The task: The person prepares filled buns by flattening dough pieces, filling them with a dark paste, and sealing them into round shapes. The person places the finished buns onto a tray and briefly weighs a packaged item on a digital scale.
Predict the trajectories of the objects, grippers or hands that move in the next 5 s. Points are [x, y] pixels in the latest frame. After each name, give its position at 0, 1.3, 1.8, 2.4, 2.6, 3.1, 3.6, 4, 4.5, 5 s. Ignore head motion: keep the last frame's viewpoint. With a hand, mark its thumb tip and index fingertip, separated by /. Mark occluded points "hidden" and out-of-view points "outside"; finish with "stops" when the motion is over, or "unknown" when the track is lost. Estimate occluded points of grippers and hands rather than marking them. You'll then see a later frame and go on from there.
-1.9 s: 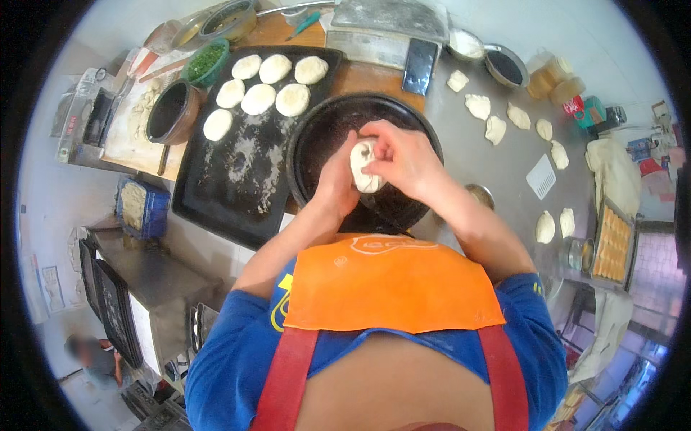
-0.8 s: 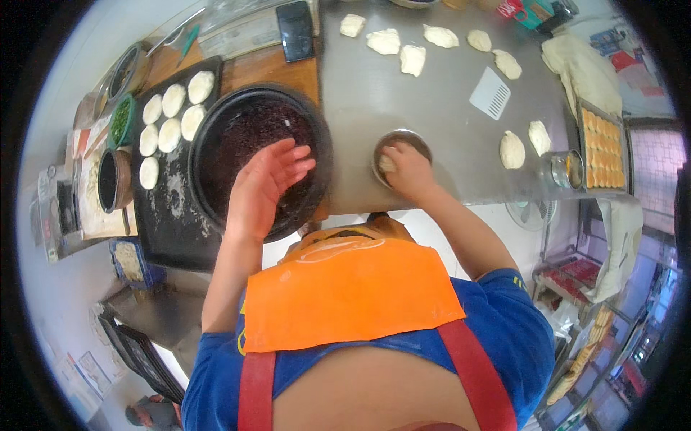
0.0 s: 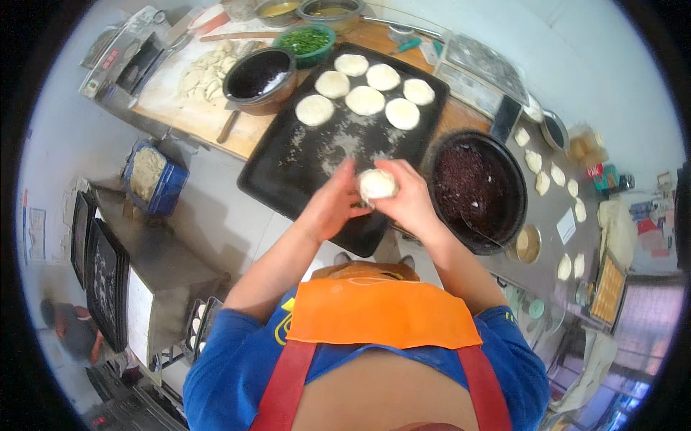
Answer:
round filled dough bun: [377, 185] hidden [353, 126] stops
large black basin of red bean paste: [476, 192] [476, 192] [476, 192] [487, 153] [485, 145] stops
brown bowl of dark paste and sugar: [259, 79] [259, 79] [249, 82] [303, 162] [398, 228] [483, 252] [535, 229] [544, 226] stops
small steel bowl of white sesame: [526, 244] [526, 244] [526, 244] [526, 244] [526, 244] [514, 245] [560, 244] stops
white dough piece: [533, 161] [533, 161] [533, 161] [533, 161] [533, 161] [533, 161] [533, 161] [516, 155] [539, 202] [557, 213]
left hand: [341, 162]/[356, 164] [259, 115]/[261, 117] [236, 104]/[243, 105] [258, 213]/[261, 204] [335, 266]/[334, 263] [423, 265]/[423, 265] [494, 239]/[490, 240] [509, 222]/[495, 216] [546, 181]/[540, 190] [544, 190]/[535, 185]

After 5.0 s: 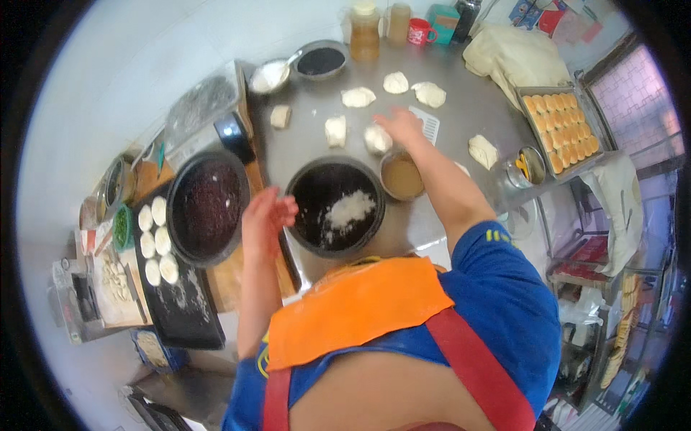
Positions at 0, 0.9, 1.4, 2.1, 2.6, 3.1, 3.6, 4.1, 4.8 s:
white dough piece: [358, 97] [358, 97] [358, 97] [358, 97] [332, 104] [324, 156] [288, 205] [282, 221] [244, 261]
yellow-handled pastry brush: [524, 166] [537, 167] [502, 137] [518, 159] stops
left hand: [269, 193]/[273, 186] [444, 125]/[443, 131] [448, 87]/[470, 103] [351, 109]/[390, 98] [276, 156]/[291, 151] [301, 130]/[306, 136] [258, 189]/[274, 191] [259, 212]/[276, 200] [227, 256]/[245, 242]
right hand: [385, 106]/[394, 101] [537, 164]/[538, 166] [519, 139]/[516, 138] [360, 146]/[355, 101] [328, 107]/[329, 98] [319, 124]/[317, 132] [307, 166]/[313, 155] [272, 194]/[278, 205] [248, 289]/[249, 282]

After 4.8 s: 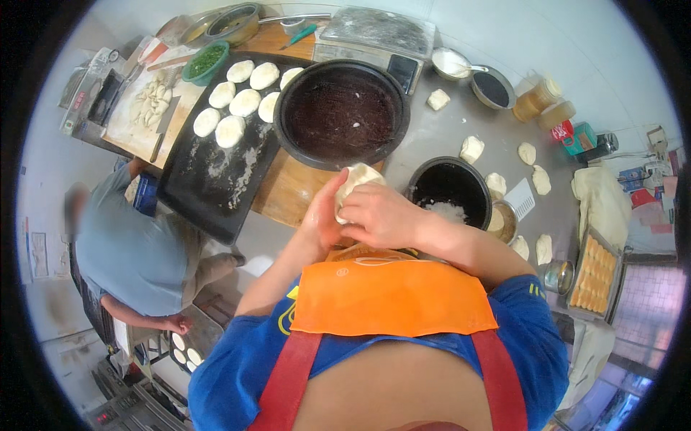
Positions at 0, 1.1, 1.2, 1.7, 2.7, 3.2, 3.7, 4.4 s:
white dough piece: [358, 187] [397, 186] [397, 186] [393, 198] [390, 194] [395, 188] [392, 187] [428, 197]
metal spoon: hidden [441, 207] [444, 205] [440, 190] [439, 214] [427, 220] [449, 207] hidden
left hand: [337, 169]/[361, 171] [407, 172]/[407, 172] [407, 172]/[407, 172] [400, 183]/[400, 185] [389, 175]/[393, 178] [395, 180]/[402, 173] [394, 183]/[397, 175] [422, 185]/[432, 180]
right hand: [349, 216]/[353, 211] [455, 211]/[455, 209] [457, 209]/[457, 207] [451, 193]/[452, 194] [439, 213]/[436, 218] [428, 223]/[425, 225] [463, 208]/[458, 206] [456, 224]/[462, 198]

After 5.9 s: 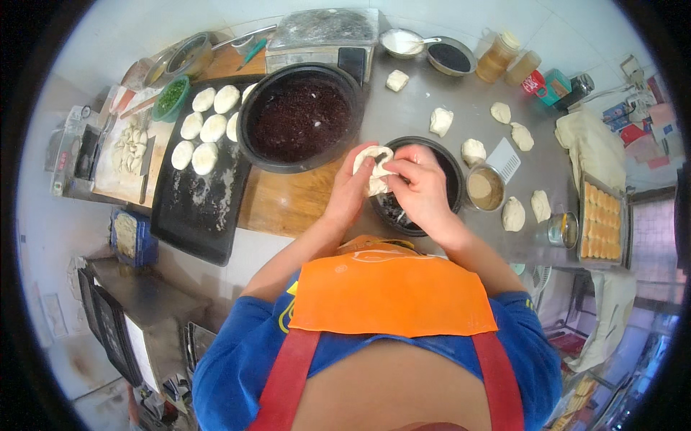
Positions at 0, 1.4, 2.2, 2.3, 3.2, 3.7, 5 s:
white dough piece: [374, 169] [456, 55] [355, 114] [307, 139] [230, 159] stops
white dough piece: [441, 122] [441, 122] [441, 122] [441, 122] [441, 122] [441, 122] [388, 155]
left hand: [370, 158]/[377, 144] [387, 115]/[388, 120] [326, 111]/[357, 107] [286, 134]/[312, 124] [203, 198]/[199, 188] [228, 154]/[221, 137] [395, 113]/[402, 125]
right hand: [390, 173]/[388, 165] [459, 64]/[456, 49] [364, 140]/[363, 92] [317, 165]/[308, 114] [227, 182]/[230, 149] [239, 201]/[236, 178] [411, 113]/[407, 123]

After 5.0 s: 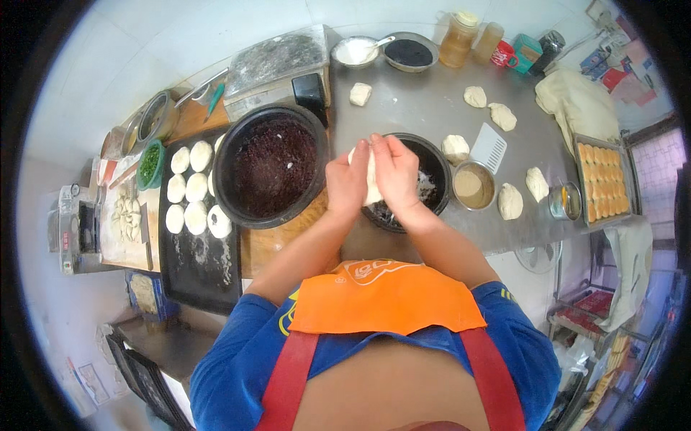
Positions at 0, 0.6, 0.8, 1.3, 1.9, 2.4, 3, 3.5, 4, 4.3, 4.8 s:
white dough piece: [370, 176] [371, 199] [390, 190] [377, 201] [344, 186] [355, 207] [357, 215] [355, 213] [393, 207] [396, 212] [378, 196]
metal spoon: hidden hidden hidden hidden [390, 199] [400, 160] [390, 220] [419, 216] [418, 195] [425, 209] [386, 225]
left hand: [359, 143]/[371, 151] [339, 168]/[352, 169] [337, 187]/[364, 188] [376, 167]/[385, 177] [335, 186]/[340, 172] [347, 196]/[356, 187] [351, 203]/[356, 201] [347, 200]/[354, 198] [372, 187]/[397, 189] [380, 190]/[405, 194] [369, 184]/[379, 177]
right hand: [376, 138]/[375, 148] [367, 165]/[365, 178] [395, 159]/[383, 179] [399, 156]/[395, 172] [402, 199]/[390, 198] [406, 157]/[407, 156] [391, 223]/[391, 223] [414, 221]/[411, 224] [428, 209]/[425, 196] [434, 207]/[428, 205] [416, 235]/[419, 201]

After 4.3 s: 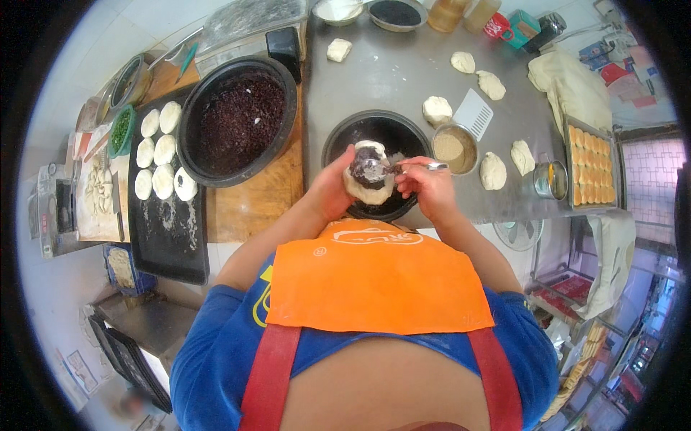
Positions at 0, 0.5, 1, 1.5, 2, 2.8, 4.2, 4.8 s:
white dough piece: [369, 172] [352, 155] [356, 164] [360, 157] [349, 138] [337, 131] [224, 198] [147, 214]
metal spoon: [399, 168] [357, 184] [357, 184] [357, 184] [357, 184] [357, 184] hidden hidden
left hand: [350, 145]/[378, 151] [339, 139]/[350, 132] [354, 157]/[362, 143] [358, 138]/[369, 137] [340, 131]/[349, 124] [312, 110]/[345, 109] [201, 185]/[232, 172] [191, 252]/[173, 245]
right hand: [408, 166]/[402, 163] [389, 196]/[393, 160] [370, 158]/[371, 135] [373, 148]/[368, 126] [358, 147]/[357, 138] [336, 149]/[347, 103] [233, 217]/[195, 186] [149, 222]/[137, 205]

